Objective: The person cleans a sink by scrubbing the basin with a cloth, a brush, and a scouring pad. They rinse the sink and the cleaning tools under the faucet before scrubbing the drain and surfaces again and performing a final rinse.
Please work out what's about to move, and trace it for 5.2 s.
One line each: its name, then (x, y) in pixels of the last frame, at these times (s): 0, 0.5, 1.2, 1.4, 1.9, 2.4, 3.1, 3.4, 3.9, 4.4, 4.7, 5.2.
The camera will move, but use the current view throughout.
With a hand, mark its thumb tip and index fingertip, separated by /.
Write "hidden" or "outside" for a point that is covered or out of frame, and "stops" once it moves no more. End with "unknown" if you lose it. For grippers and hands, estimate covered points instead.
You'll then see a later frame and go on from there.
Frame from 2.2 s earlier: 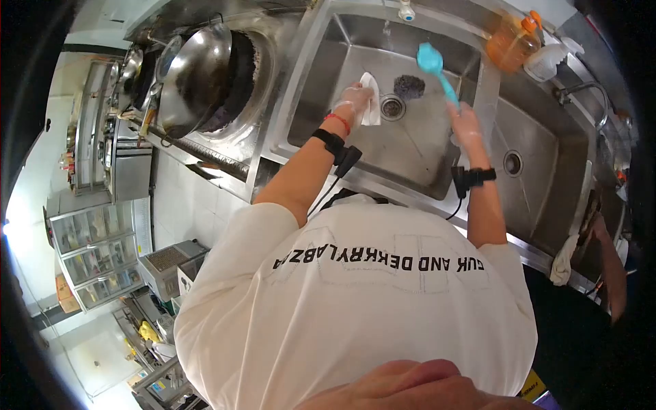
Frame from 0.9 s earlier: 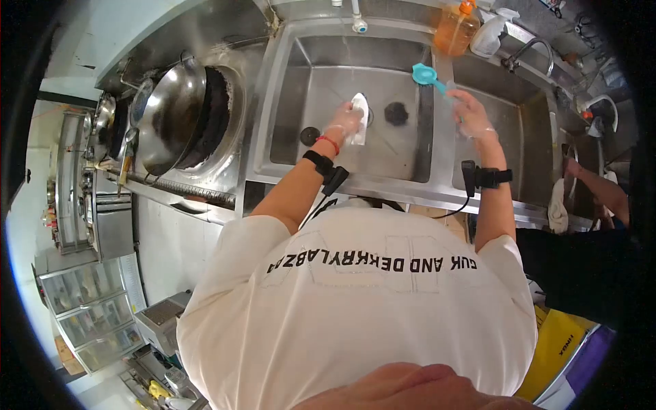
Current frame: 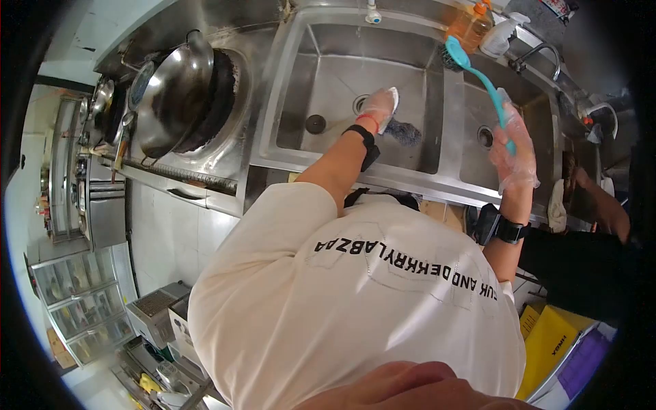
teal long-handled dish brush: (484, 81) (542, 85) (500, 61) (474, 69) (429, 63) (412, 62) (387, 85) (382, 89) (389, 72) (529, 94) (576, 132) (585, 143)
white scrub brush with blue bristles: (391, 106) (400, 106) (393, 110) (381, 113) (375, 120) (374, 124) (352, 129) (345, 124) (351, 122) (413, 94) (483, 68) (514, 102)
left hand: (389, 102)/(389, 100) (405, 106)/(398, 106) (408, 113)/(387, 109) (392, 109)/(373, 107) (384, 118)/(372, 120) (380, 124)/(370, 125) (355, 123)/(348, 127) (344, 121)/(341, 125) (358, 123)/(348, 124) (413, 86)/(408, 86) (483, 58)/(480, 58) (518, 123)/(519, 108)
right hand: (516, 119)/(504, 105) (564, 117)/(553, 103) (528, 82)/(515, 72) (489, 70)/(474, 67) (448, 32)/(434, 44) (445, 51)/(443, 51) (399, 87)/(399, 84) (388, 84)/(384, 83) (389, 76)/(395, 75) (526, 82)/(521, 89) (576, 124)/(574, 125) (581, 141)/(584, 137)

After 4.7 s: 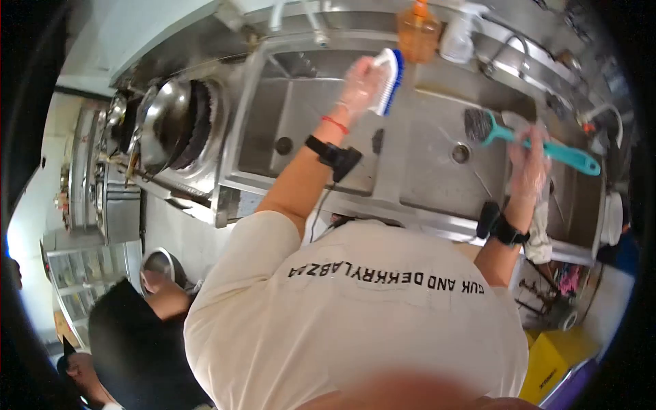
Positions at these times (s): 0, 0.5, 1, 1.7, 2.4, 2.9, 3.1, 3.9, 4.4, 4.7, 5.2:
teal long-handled dish brush: (528, 142) (557, 159) (545, 192) (574, 145) (568, 196) (543, 175) (540, 164) (616, 148) (625, 125) (599, 85) (572, 31)
white scrub brush with blue bristles: (386, 82) (440, 114) (450, 129) (354, 127) (382, 109) (475, 111) (473, 111) (450, 124) (453, 123) (448, 118) (439, 129)
steel wool scouring pad: (378, 140) hidden hidden (383, 139) (405, 99) (452, 112) (453, 112) (435, 129) (438, 132) (442, 164) (442, 164)
left hand: (384, 71)/(384, 72) (445, 139)/(451, 120) (451, 151)/(451, 142) (377, 150)/(368, 130) (409, 125)/(409, 111) (488, 142)/(495, 127) (487, 138)/(492, 122) (464, 140)/(455, 123) (472, 142)/(458, 128) (465, 134)/(452, 121) (450, 135)/(440, 127)
right hand: (528, 132)/(526, 133) (546, 154)/(551, 148) (533, 181)/(551, 167) (578, 154)/(594, 149) (565, 180)/(562, 177) (517, 158)/(513, 137) (522, 147)/(517, 139) (623, 146)/(618, 138) unknown

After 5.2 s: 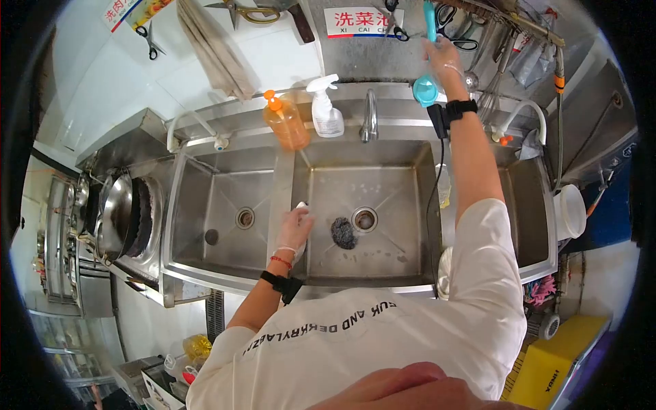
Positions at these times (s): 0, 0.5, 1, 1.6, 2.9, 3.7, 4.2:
teal long-handled dish brush: (429, 49) (420, 43) (405, 60) stops
white scrub brush with blue bristles: (301, 215) (318, 216) (368, 207) (395, 181) (386, 7) hidden hidden
left hand: (310, 219)/(304, 213) (314, 212)/(316, 206) (360, 202)/(357, 184) (349, 209)/(346, 182) (287, 222)/(283, 214) (217, 203)/(224, 201) (168, 161)/(175, 154)
right hand: (422, 41)/(432, 42) (414, 58)/(429, 55) (373, 199)/(372, 183) (409, 157)/(408, 151) (412, 21)/(414, 14) (211, 152)/(210, 159) (186, 141)/(179, 148)

